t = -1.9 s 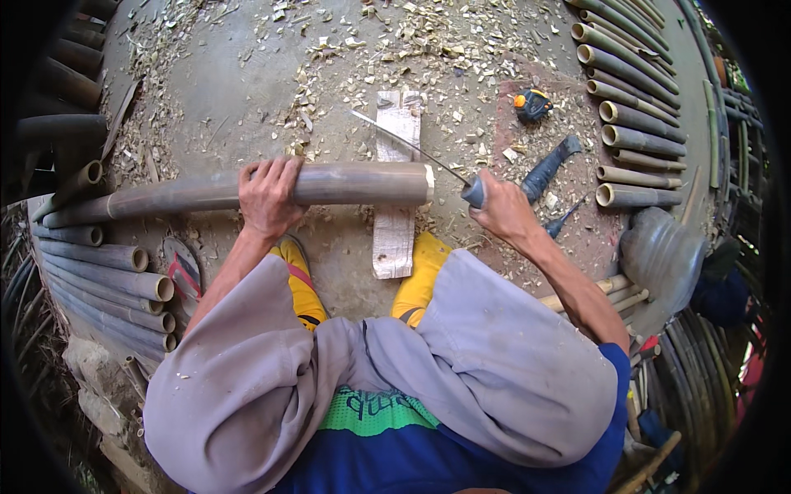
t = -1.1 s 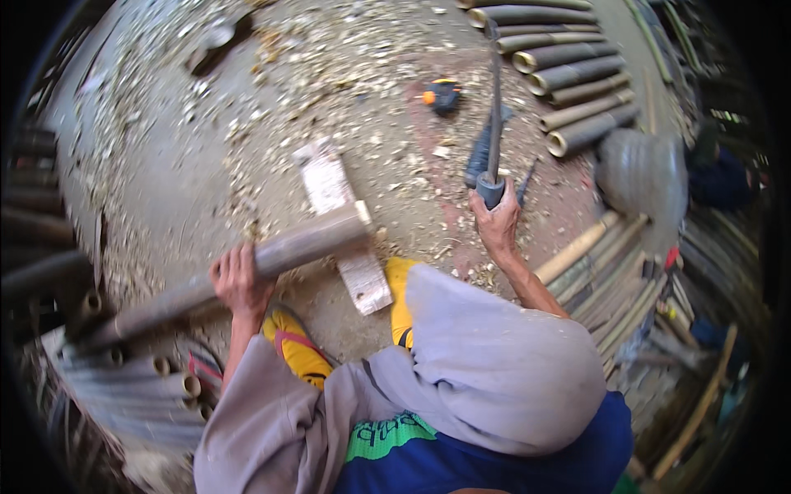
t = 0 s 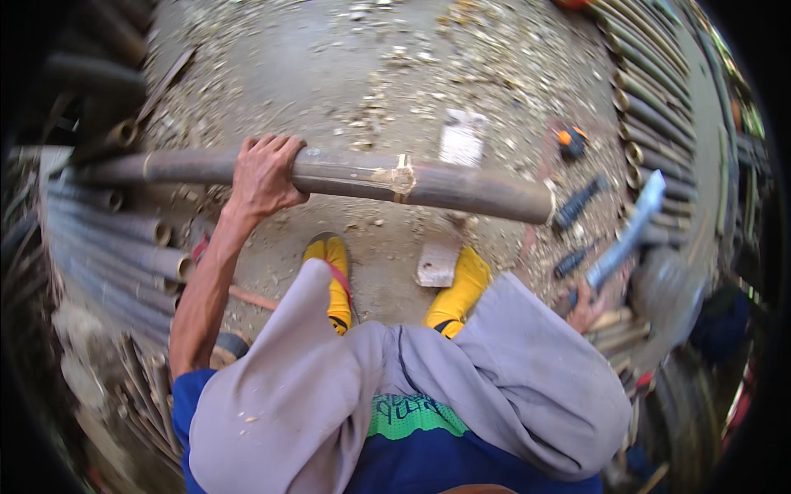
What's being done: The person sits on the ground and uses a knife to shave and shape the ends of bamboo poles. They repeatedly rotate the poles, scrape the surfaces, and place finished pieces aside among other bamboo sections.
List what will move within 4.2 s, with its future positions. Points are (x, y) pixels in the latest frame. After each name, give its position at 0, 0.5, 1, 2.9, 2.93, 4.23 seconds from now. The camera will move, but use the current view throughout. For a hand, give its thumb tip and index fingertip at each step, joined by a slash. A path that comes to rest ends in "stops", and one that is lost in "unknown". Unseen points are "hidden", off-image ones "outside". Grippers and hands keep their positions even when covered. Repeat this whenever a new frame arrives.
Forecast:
dark bamboo pole with shaved nodes: (290, 170) (386, 188) (383, 187) hidden hidden (375, 188)
long machete knife: (622, 245) (549, 223) (522, 204) (510, 195) (515, 197) (506, 191)
left hand: (297, 189)/(303, 146) (368, 207)/(382, 161) (362, 202)/(376, 158) unknown
right hand: (584, 280)/(594, 276) (531, 254)/(523, 258) (509, 247)/(504, 247) (500, 246)/(495, 250) (511, 243)/(503, 247) (501, 236)/(496, 239)

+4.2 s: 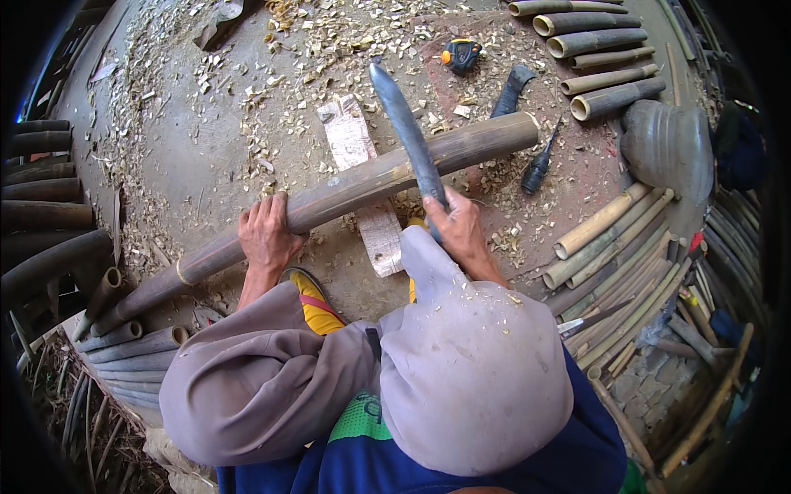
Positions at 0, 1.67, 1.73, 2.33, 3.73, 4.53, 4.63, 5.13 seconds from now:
dark bamboo pole with shaved nodes: (303, 211) (302, 208) (303, 208) (303, 208) (299, 209) (244, 232) (214, 247) (226, 225)
long machete knife: (414, 146) (479, 132) (455, 139) (450, 138) (464, 140) hidden hidden hidden
left hand: (297, 230)/(285, 193) (297, 228)/(283, 192) (296, 230)/(283, 194) (296, 231)/(282, 193) (294, 231)/(280, 195) (312, 222)/(293, 183) (301, 215)/(279, 190) (238, 252)/(226, 260)
right hand: (431, 192)/(432, 197) (458, 179)/(451, 182) (438, 188)/(436, 193) (435, 187)/(435, 193) (442, 188)/(437, 197) (548, 208)/(572, 196) (546, 195)/(570, 177) (486, 155)/(464, 109)

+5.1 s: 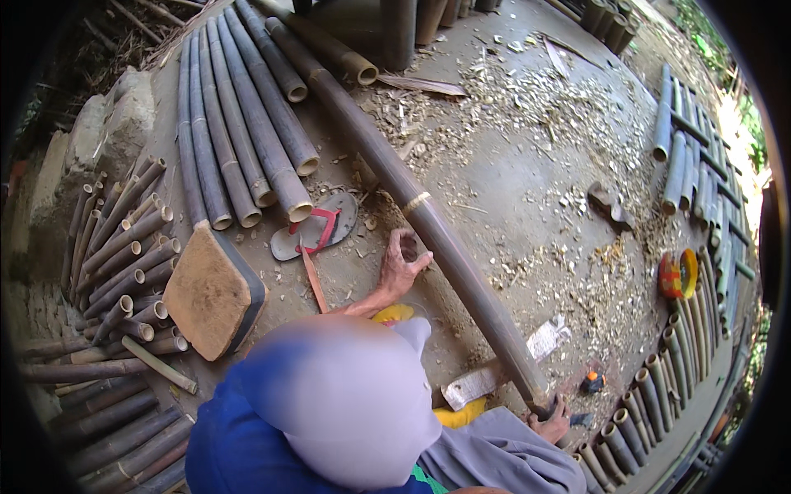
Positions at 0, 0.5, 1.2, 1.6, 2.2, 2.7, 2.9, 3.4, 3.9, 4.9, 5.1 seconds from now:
dark bamboo pole with shaved nodes: (418, 210) (413, 207) (377, 157) (379, 174) (441, 220) (487, 234) (499, 269) (611, 242) (547, 189) (559, 150) (575, 154)
left hand: (430, 256)/(413, 237) (446, 244)/(448, 243) (424, 217)/(438, 222) (423, 238)/(428, 237) (445, 213)/(456, 217) (522, 341)/(568, 295) (422, 207)/(464, 175) (444, 234)/(490, 160) (289, 349)/(297, 307) (500, 230)/(491, 224) (496, 227)/(494, 221)
right hand: (532, 420)/(559, 396) (540, 425)/(567, 405) (486, 346)/(510, 312) (467, 354)/(492, 317) (564, 432)/(596, 431) (588, 451)/(590, 438) (623, 466)/(627, 443) unknown

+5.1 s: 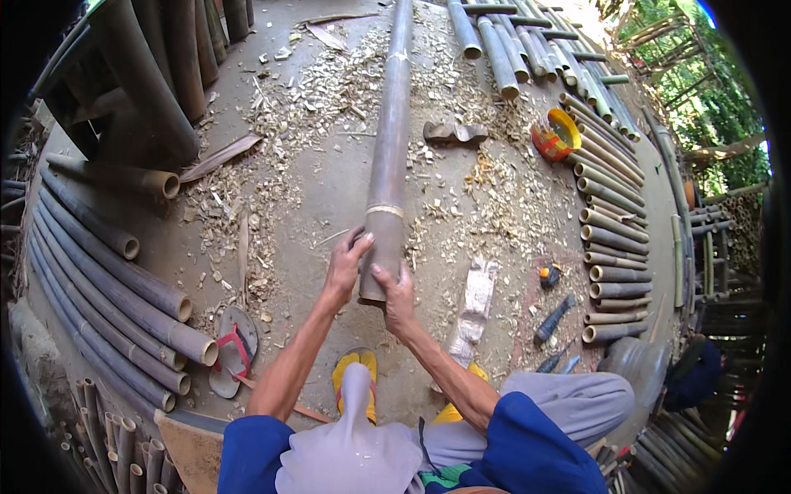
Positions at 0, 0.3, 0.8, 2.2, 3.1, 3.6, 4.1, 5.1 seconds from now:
dark bamboo pole with shaved nodes: (394, 111) (396, 61) (391, 6) stops
thick grey bamboo pole: (109, 294) (109, 294) (109, 294) (107, 308) (112, 317) (118, 329) (146, 352) (322, 291)
left hand: (366, 238)/(361, 230) (334, 279)/(335, 274) (358, 293)/(355, 288) (210, 324)/(214, 331) (226, 322)/(223, 336) (243, 323)/(240, 326) (306, 374)/(311, 350) (313, 269)/(318, 260)
right hand: (379, 264)/(381, 253) (390, 159)/(390, 163) (358, 179)/(362, 158) (390, 277)/(386, 265) (386, 269)/(386, 265) (349, 264)/(351, 254) (321, 373)/(296, 305) (554, 353)/(563, 322)

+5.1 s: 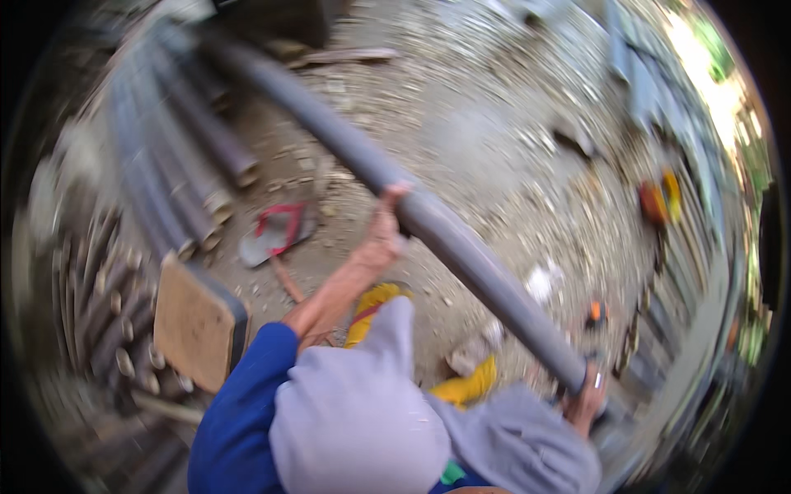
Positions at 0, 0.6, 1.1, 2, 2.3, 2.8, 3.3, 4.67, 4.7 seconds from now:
long machete knife: hidden (532, 418) (532, 418) (570, 338) (586, 342) (583, 350) (559, 325) stops
thick grey bamboo pole: (402, 198) (454, 248) (458, 240) (482, 253) (479, 252) (484, 255) (475, 243) stops
pale wooden block: hidden (497, 313) (521, 299) stops
left hand: (393, 187)/(398, 184) (375, 166)/(378, 163) (393, 188)/(382, 183) (456, 249)/(486, 227) (454, 254)/(485, 231) (458, 257)/(483, 233) (455, 254)/(478, 230) stops
right hand: (566, 386)/(591, 359) (442, 347)/(476, 334) (513, 357)/(528, 354) (534, 365)/(563, 358) (551, 362)/(576, 356) (552, 367)/(574, 364) (547, 360)/(571, 355) stops

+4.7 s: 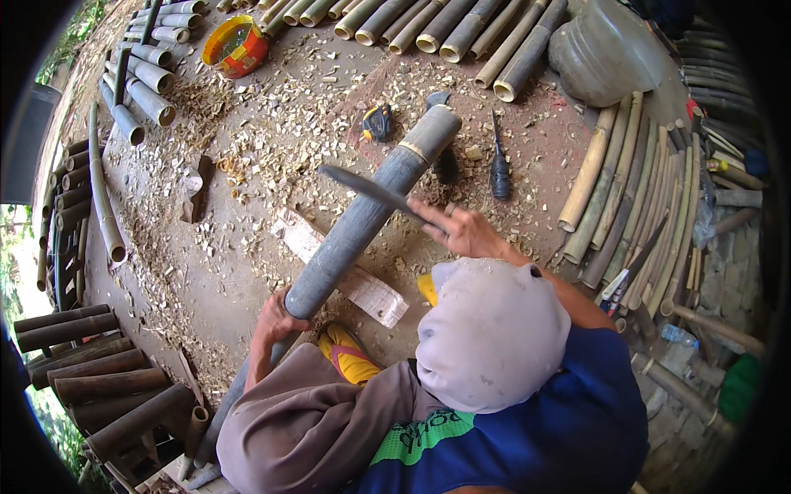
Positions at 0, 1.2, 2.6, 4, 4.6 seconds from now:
long machete knife: (386, 198) (451, 122) (447, 123) (427, 153) (435, 126)
right hand: (437, 203)/(433, 169) (444, 183)/(447, 149) (451, 178)/(454, 146) (445, 194)/(444, 159) (443, 193)/(441, 157)

